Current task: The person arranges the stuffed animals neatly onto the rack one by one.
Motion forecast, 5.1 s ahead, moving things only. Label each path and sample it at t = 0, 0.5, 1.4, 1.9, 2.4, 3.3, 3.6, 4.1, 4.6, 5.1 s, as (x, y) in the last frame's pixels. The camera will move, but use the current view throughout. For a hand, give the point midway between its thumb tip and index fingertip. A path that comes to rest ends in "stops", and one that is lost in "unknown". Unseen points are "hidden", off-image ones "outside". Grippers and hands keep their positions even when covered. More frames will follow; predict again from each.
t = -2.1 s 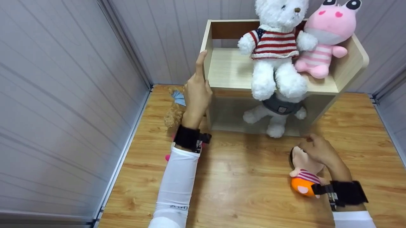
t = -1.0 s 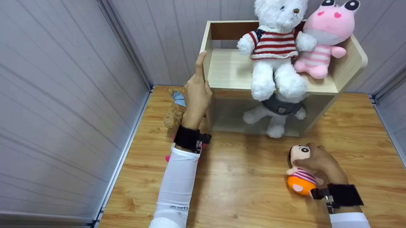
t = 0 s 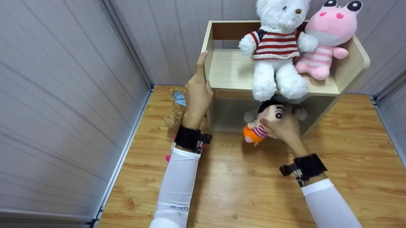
cartoon boy doll with orange shorts: (264, 124) (249, 108) (249, 106) (251, 110) (254, 112) (248, 111) stops
right hand: (272, 110) (261, 96) (260, 97) (261, 101) (263, 99) (257, 101) (257, 102) (257, 102) (257, 102) (263, 107)

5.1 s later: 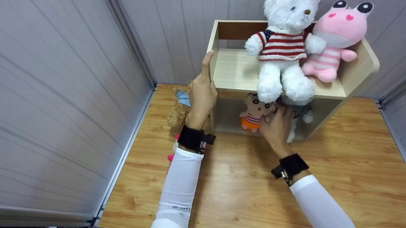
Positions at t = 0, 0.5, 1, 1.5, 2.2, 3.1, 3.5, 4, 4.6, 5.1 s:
left hand: (207, 67) (207, 67) (208, 66) (208, 67) (207, 66) (208, 66) (207, 71) (196, 101) (176, 120) (174, 111)
right hand: (267, 109) (302, 109) (341, 84) (356, 69) (357, 64) stops

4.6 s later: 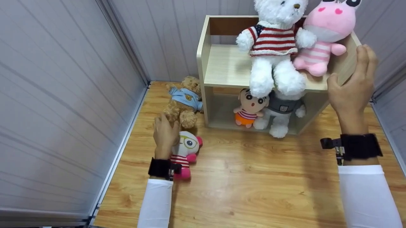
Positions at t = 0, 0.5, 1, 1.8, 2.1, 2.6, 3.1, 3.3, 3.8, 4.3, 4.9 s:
brown teddy bear in blue shirt: (185, 102) (185, 102) (184, 101) (184, 101) (176, 95) (165, 103) (188, 133) (194, 139) (215, 140) (218, 121) (221, 115)
left hand: (170, 117) (168, 108) (166, 107) (173, 109) (164, 103) (155, 115) (177, 150) (184, 155) (205, 155) (210, 139) (216, 130)

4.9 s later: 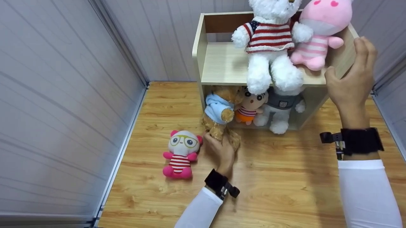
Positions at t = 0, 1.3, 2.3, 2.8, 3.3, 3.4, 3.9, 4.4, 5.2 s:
brown teddy bear in blue shirt: (220, 113) (224, 106) stops
left hand: (216, 129) (218, 113) (218, 118) (216, 119) (211, 124) (207, 125) (190, 131) (187, 137) (187, 140)

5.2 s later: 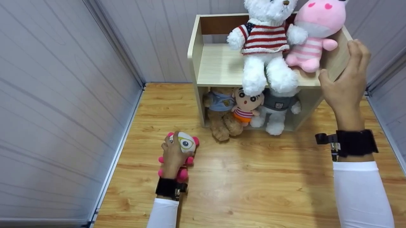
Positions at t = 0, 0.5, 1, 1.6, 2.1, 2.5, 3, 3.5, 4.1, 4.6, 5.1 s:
pink and white panda plush with glasses: (180, 156) (179, 156) (180, 157) (184, 148) (188, 140) (192, 128) (195, 106) (200, 72) (212, 47) (217, 43) (219, 40)
left hand: (183, 141) (183, 142) (183, 142) (182, 132) (186, 123) (187, 116) (188, 95) (194, 64) (206, 44) (212, 39) (213, 31)

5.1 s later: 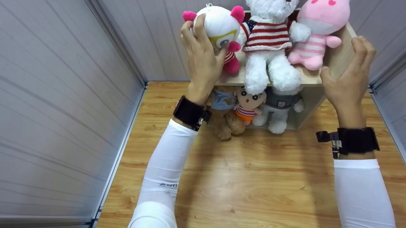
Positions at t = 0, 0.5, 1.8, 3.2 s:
left hand: (214, 29) (213, 27) (207, 42) (207, 145)

